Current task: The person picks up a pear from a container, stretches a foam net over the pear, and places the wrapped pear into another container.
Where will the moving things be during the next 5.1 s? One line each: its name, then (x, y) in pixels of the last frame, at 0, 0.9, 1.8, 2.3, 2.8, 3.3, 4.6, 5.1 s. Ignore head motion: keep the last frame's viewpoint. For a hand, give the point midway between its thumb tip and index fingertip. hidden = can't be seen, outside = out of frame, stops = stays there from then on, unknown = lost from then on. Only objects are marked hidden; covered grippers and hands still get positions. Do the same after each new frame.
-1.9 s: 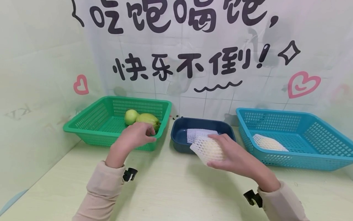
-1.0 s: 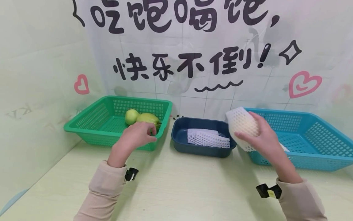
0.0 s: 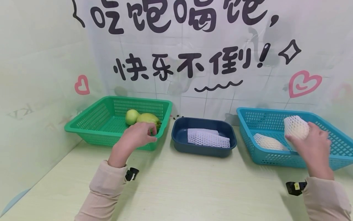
pale fruit wrapped in white foam net: (297, 130) (294, 143) (302, 145) stops
left hand: (151, 139) (151, 139) (151, 139) (151, 139) (152, 135) (143, 124) (152, 125) (152, 125)
right hand: (293, 129) (292, 137) (254, 128) (216, 148) stops

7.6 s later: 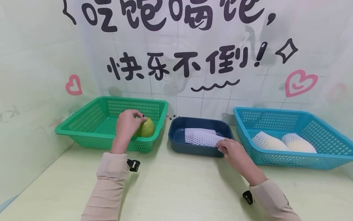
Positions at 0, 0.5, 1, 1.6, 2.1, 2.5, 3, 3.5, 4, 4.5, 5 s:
large green pear: (145, 128) (145, 124) (146, 119) (173, 138) (190, 161) (195, 166) (194, 168) (196, 170) (192, 170) (195, 169) (197, 168)
left hand: (140, 118) (139, 112) (141, 103) (171, 121) (189, 146) (192, 151) (192, 153) (197, 158) (194, 154) (188, 167) (190, 164)

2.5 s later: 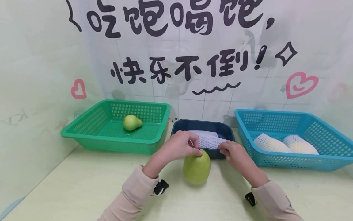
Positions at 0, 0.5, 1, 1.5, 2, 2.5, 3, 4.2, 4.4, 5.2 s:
left hand: (194, 152) (195, 155) (199, 160) (197, 156) (190, 169) (192, 166) (191, 164) (193, 167) stops
right hand: (215, 150) (215, 150) (215, 150) (215, 150) (216, 150) (215, 150) (214, 147) (212, 144) (213, 142) (212, 150)

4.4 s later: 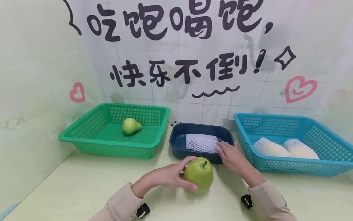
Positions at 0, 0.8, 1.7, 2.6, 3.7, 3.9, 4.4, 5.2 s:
white foam net sleeve: (206, 145) (206, 145) (207, 144) (214, 129) (207, 140) (209, 140) (204, 143) (218, 145)
right hand: (212, 146) (211, 154) (215, 147) (218, 138) (213, 156) (214, 155) (210, 158) (212, 153)

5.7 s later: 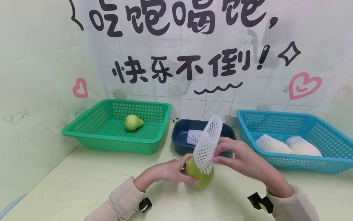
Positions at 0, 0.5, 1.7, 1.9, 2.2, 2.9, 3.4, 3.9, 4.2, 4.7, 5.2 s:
white foam net sleeve: (207, 145) (212, 148) (208, 144) (208, 144) (206, 146) (204, 155) stops
left hand: (193, 168) (193, 169) (193, 169) (193, 169) (193, 168) (193, 171) (193, 172) (193, 172) (190, 170) (188, 157) (189, 160)
right hand: (208, 160) (205, 155) (208, 142) (203, 143) (199, 150) (192, 165) (191, 165) (189, 169) (188, 166) stops

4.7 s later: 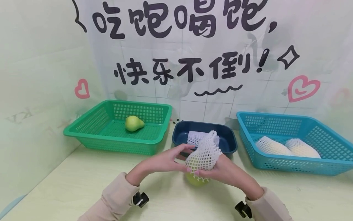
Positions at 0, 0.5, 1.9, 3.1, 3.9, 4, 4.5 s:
white foam net sleeve: (204, 156) (204, 156) (199, 159) (198, 161) (197, 163) (197, 164) (198, 166)
left hand: (189, 158) (190, 161) (183, 166) (187, 161) (185, 166) stops
right hand: (190, 164) (190, 166) (193, 161) (197, 161) (196, 164) stops

